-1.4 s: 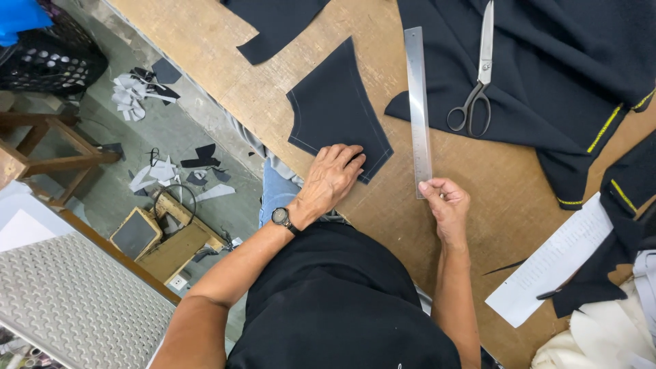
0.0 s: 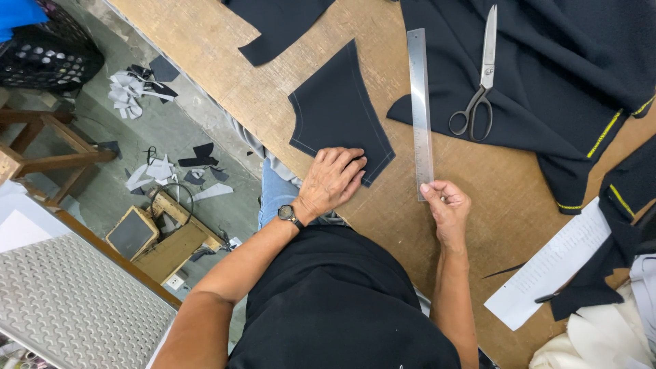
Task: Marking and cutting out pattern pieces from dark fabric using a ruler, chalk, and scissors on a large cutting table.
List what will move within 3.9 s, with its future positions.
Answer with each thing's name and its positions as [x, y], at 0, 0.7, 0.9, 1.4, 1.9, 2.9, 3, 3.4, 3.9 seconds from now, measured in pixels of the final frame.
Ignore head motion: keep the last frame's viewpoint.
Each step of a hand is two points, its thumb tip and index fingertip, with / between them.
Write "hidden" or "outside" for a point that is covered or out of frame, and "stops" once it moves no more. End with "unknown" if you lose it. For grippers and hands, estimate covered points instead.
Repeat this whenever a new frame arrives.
left hand: [364, 172]/[365, 163] [363, 172]/[365, 162] [363, 172]/[365, 162] [363, 172]/[364, 163] [364, 172]/[365, 162] [363, 171]/[364, 162] [363, 171]/[365, 163] [363, 171]/[365, 163] [329, 87]/[312, 66]

